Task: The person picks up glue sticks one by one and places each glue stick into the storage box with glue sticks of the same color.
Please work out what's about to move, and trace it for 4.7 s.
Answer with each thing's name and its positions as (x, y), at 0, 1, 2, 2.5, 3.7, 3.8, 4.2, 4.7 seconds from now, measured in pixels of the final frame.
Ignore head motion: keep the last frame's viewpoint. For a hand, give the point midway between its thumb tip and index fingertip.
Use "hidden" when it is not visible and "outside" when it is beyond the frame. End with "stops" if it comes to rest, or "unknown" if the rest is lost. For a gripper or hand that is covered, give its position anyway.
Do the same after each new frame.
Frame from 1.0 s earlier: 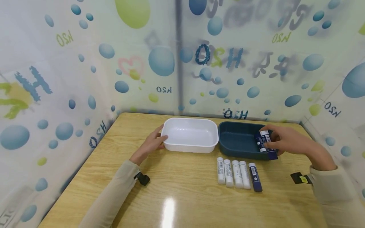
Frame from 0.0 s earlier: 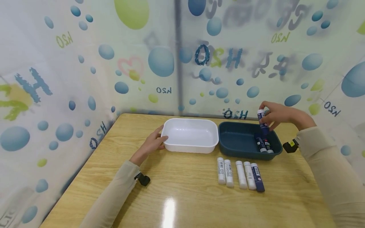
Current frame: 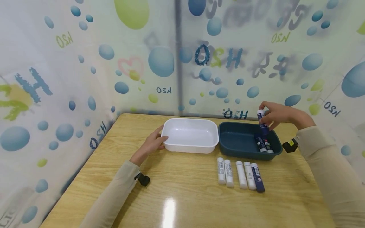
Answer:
dark blue glue stick: (263, 123) (257, 131) (256, 140) (256, 143) stops
right hand: (255, 117) (252, 126) (251, 134) (250, 137) (249, 132) (249, 131) (252, 132) (254, 142)

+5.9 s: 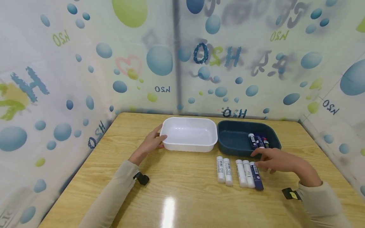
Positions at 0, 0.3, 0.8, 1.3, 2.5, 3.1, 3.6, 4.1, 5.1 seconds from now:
dark blue glue stick: (257, 176) (257, 176) (257, 176) (257, 176) (260, 177) (263, 177) (263, 176) (267, 173) (268, 165)
right hand: (250, 162) (249, 165) (246, 168) (246, 168) (251, 170) (253, 171) (252, 171) (255, 169) (256, 159)

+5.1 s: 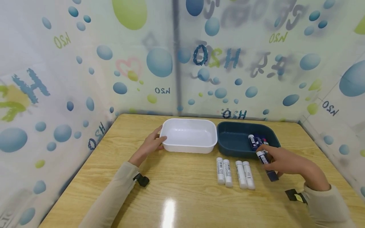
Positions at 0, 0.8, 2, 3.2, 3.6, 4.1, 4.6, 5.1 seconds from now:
dark blue glue stick: (267, 166) (265, 153) (259, 132) (251, 121) (248, 128) (247, 135) (248, 138) (248, 140)
right hand: (256, 160) (254, 148) (249, 126) (243, 116) (243, 122) (243, 129) (243, 132) (243, 133)

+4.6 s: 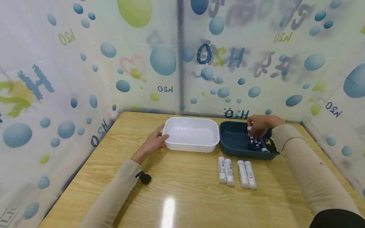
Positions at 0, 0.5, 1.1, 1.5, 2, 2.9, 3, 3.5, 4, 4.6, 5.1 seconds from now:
right hand: (246, 132) (246, 133) (246, 136) (245, 136) (246, 134) (245, 137) (245, 139) (247, 151) (246, 159) (245, 164) (243, 167)

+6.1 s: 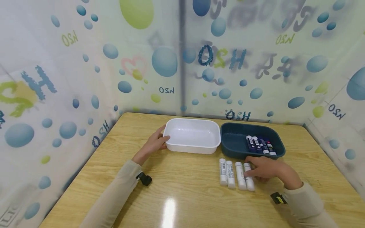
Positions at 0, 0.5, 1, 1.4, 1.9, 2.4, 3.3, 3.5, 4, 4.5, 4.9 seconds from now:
white glue stick: (249, 177) (249, 177) (254, 178) (254, 178) (258, 178) (260, 176) (259, 172) (258, 172) (262, 168) (264, 158) (265, 149)
right hand: (241, 171) (240, 172) (244, 172) (245, 174) (248, 176) (249, 174) (248, 170) (248, 169) (250, 164) (252, 154) (253, 144)

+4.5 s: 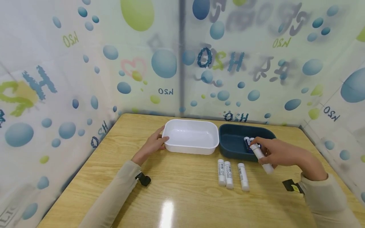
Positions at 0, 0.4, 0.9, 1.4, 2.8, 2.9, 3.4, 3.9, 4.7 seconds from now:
white glue stick: (262, 158) (263, 150) (262, 140) (261, 134) (249, 116) (249, 116) (251, 116) (248, 115) (246, 122)
right hand: (250, 155) (251, 145) (250, 134) (251, 129) (241, 112) (241, 112) (243, 112) (240, 111) (240, 117)

